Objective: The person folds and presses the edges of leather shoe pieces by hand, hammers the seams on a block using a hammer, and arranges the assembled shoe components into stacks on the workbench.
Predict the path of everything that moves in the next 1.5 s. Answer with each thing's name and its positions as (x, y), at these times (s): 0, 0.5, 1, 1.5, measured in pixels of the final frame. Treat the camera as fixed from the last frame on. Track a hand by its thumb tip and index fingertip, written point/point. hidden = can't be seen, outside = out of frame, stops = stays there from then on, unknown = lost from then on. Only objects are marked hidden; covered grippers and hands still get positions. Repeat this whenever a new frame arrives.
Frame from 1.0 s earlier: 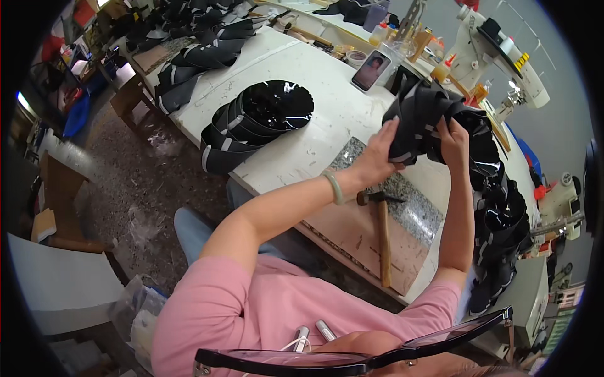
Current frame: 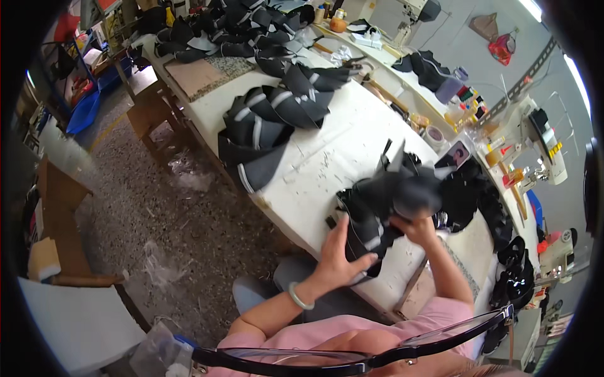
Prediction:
stack of black shoe uppers: (411, 191) (403, 144) (428, 94) (384, 98)
nested stack of black shoe uppers: (363, 231) (331, 186) (356, 115) (339, 143)
left hand: (371, 255)/(342, 212) (354, 175)/(339, 116) (362, 94)/(354, 88) (333, 146)/(334, 143)
right hand: (390, 220)/(398, 208) (386, 202)/(394, 185) (410, 127)/(419, 116) (362, 128)/(381, 128)

